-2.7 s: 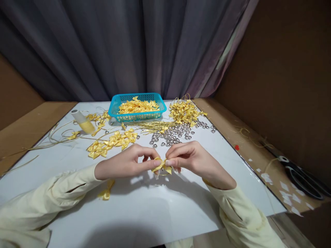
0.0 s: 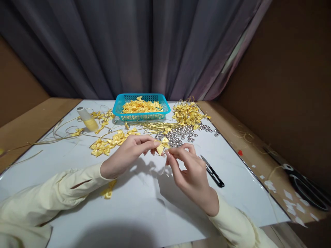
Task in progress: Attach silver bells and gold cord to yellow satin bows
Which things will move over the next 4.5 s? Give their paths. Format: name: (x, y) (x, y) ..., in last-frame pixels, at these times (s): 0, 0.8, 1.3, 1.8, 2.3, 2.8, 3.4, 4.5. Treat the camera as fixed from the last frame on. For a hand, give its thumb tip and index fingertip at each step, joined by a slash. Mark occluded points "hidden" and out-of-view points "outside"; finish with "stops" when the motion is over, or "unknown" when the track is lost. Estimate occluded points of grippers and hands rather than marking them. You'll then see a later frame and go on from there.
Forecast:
yellow satin bow with gold cord and silver bell: (162, 145) (164, 146) (164, 148) (165, 150) (162, 145) (163, 149) (164, 150) (165, 170)
left hand: (161, 143)/(160, 154) (160, 144)/(161, 150) (162, 147)/(160, 153) (164, 150)/(159, 157) (163, 143)/(157, 150) (163, 147)/(155, 154) (164, 146)/(156, 157) (168, 164)/(165, 175)
right hand: (171, 155)/(164, 158) (171, 158)/(161, 155) (177, 159)/(164, 160) (176, 160)/(165, 166) (173, 155)/(167, 153) (172, 153)/(167, 156) (174, 155)/(168, 157) (162, 154)/(176, 170)

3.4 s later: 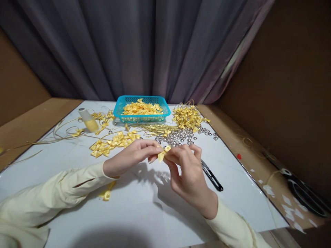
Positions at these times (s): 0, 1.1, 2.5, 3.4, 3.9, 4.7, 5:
yellow satin bow with gold cord and silver bell: (163, 152) (164, 172) (168, 163) stops
left hand: (164, 148)/(156, 159) (167, 166)/(164, 177) (167, 162)/(166, 172) (166, 160)/(159, 173) (165, 160)/(157, 171) (165, 164)/(156, 174) (166, 162)/(158, 174)
right hand: (174, 158)/(167, 159) (162, 156)/(175, 172) (173, 166)/(174, 154) (169, 164)/(168, 167) (170, 163)/(169, 159) (174, 151)/(169, 157) (197, 160)/(195, 147)

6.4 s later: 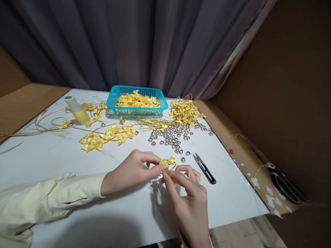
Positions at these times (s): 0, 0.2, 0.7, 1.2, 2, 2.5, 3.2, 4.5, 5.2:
yellow satin bow with gold cord and silver bell: (168, 163) (168, 162) (167, 163) (167, 163) (168, 170) (169, 167) (168, 173) (168, 180) (169, 179)
left hand: (165, 165)/(162, 175) (165, 167)/(164, 175) (165, 167)/(165, 176) (164, 168)/(165, 175) (167, 173)/(163, 184) (166, 172)/(165, 179) (168, 178)/(165, 185) (167, 182)/(161, 192) (165, 182)/(165, 190)
right hand: (166, 175)/(161, 172) (166, 175)/(160, 171) (165, 175)/(161, 177) (172, 172)/(173, 173) (180, 166)/(172, 169) (178, 173)/(176, 174) (183, 169)/(175, 168) (177, 175)/(171, 175) (181, 180)/(179, 184)

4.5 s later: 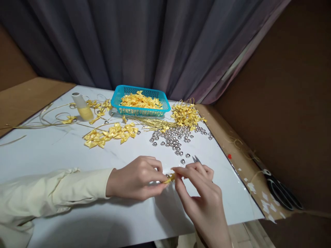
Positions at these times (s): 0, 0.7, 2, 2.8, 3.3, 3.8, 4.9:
yellow satin bow with gold cord and silver bell: (170, 179) (171, 179) (172, 182) (171, 185) (171, 186) (172, 176) (169, 180)
left hand: (169, 181)/(162, 191) (167, 181)/(166, 189) (167, 184)/(165, 192) (167, 187)/(161, 194) (168, 188)/(163, 195) (168, 179)/(166, 186) (167, 182)/(160, 190)
right hand: (179, 175)/(173, 174) (182, 180)/(180, 184) (184, 181)/(180, 188) (181, 180)/(180, 190) (182, 181)/(182, 192) (185, 186)/(181, 189) (177, 177)/(171, 180)

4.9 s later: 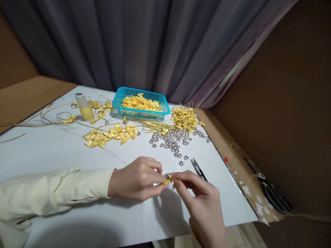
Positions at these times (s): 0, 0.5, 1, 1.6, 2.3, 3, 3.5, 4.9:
yellow satin bow with gold cord and silver bell: (168, 180) (169, 187) (171, 182) (170, 180) (168, 188) (172, 182) (170, 175) (172, 171)
left hand: (166, 182)/(159, 190) (165, 190)/(160, 196) (166, 185)/(166, 192) (168, 181)/(163, 191) (166, 190)/(158, 198) (168, 187)/(167, 194) (169, 178)/(167, 187) (170, 175)/(169, 185)
right hand: (175, 178)/(169, 180) (175, 182)/(171, 182) (176, 184)/(177, 190) (177, 190)/(174, 197) (176, 186)/(172, 190) (178, 186)/(180, 181) (165, 187)/(172, 181) (168, 182)/(166, 198)

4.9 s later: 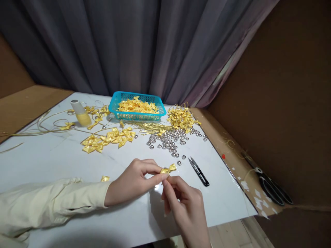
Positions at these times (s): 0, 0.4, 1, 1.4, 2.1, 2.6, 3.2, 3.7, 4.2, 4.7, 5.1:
yellow satin bow with gold cord and silver bell: (168, 170) (169, 170) (167, 166) (166, 169) (166, 185) (167, 181) (170, 180) (170, 191) (169, 184) stops
left hand: (166, 174)/(166, 184) (167, 172)/(166, 182) (166, 167)/(165, 177) (166, 172)/(166, 180) (165, 182)/(163, 190) (168, 184)/(167, 192) (169, 182)/(168, 191) (170, 194)/(168, 202) (171, 186)/(169, 194) stops
right hand: (164, 181)/(163, 197) (164, 181)/(166, 201) (167, 179)/(172, 181) (170, 182)/(179, 179) (160, 175)/(170, 189) (164, 173)/(174, 185) (175, 159)/(182, 175) (192, 140)/(198, 155) (187, 139)/(187, 157) (187, 140)/(194, 156) (188, 140)/(190, 155)

